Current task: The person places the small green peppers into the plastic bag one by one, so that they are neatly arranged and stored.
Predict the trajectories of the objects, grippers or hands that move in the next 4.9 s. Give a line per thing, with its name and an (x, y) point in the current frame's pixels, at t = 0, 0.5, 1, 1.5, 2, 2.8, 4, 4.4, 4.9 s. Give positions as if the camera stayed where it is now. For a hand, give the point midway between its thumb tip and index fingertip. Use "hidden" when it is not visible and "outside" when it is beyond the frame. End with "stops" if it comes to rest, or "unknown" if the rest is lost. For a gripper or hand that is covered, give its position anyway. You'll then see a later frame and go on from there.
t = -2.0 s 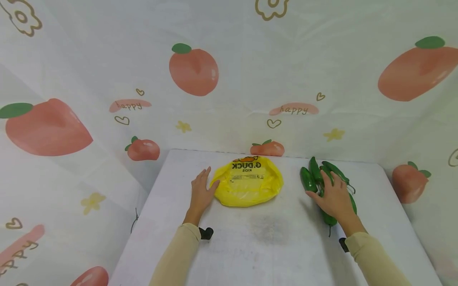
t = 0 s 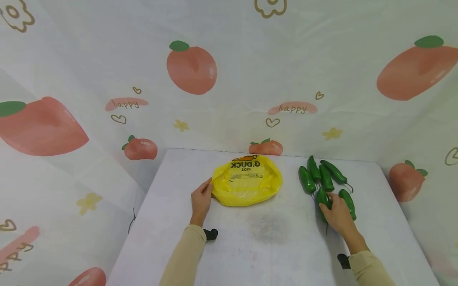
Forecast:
small green pepper: (323, 203) (321, 198) (319, 192) (309, 184) (296, 179) (272, 172) (247, 170) (243, 173) (238, 176)
right hand: (325, 200) (322, 193) (318, 185) (309, 177) (297, 171) (272, 164) (246, 164) (242, 167) (238, 171)

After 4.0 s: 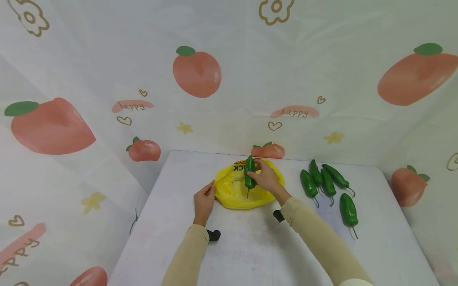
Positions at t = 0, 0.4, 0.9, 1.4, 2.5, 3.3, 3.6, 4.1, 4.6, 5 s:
small green pepper: (250, 172) (245, 175) (241, 178) (237, 180) stops
right hand: (248, 167) (244, 170) (240, 174) (236, 176) (238, 177) (240, 176) (240, 177) (247, 175) (259, 173) (269, 173)

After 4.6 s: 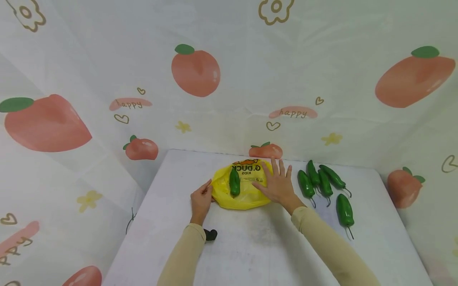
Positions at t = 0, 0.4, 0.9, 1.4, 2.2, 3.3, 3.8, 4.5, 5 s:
right hand: (256, 173) (266, 173) (278, 172) (289, 173) (296, 175) (302, 178) (301, 182) (304, 183) (303, 179)

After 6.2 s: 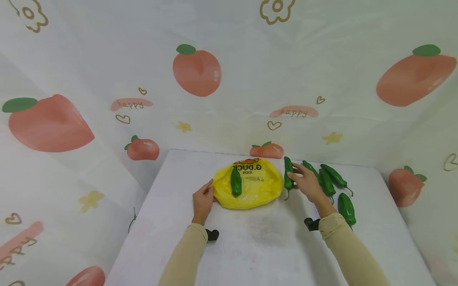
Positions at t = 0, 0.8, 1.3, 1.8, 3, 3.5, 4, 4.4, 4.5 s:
slender green pepper: (288, 173) (273, 169) (263, 172) (255, 172) (248, 179) stops
right hand: (289, 168) (273, 163) (262, 167) (254, 168) (245, 174) stops

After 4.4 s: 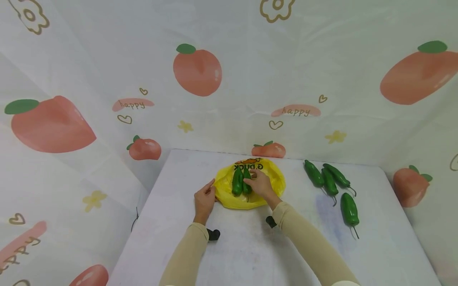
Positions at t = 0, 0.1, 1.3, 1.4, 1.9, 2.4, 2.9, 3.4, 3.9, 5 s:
right hand: (246, 176) (246, 176) (246, 175) (247, 174) (255, 171) (266, 169) (277, 167) (288, 166) (299, 167) (306, 169)

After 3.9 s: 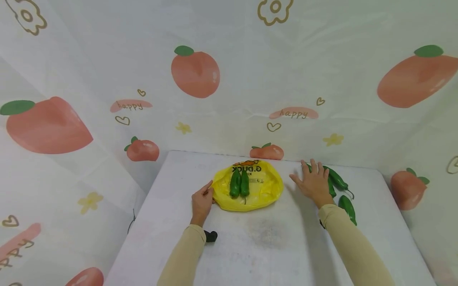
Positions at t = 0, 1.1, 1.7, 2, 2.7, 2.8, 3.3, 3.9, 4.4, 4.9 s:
plump green pepper: hidden (308, 172) (311, 174) (306, 174) (305, 175) (305, 176) (302, 176) (297, 175) (289, 173) (280, 174)
right hand: (297, 169) (304, 171) (309, 175) (308, 178) (306, 179) (306, 178) (303, 178) (297, 175) (289, 172) (281, 171)

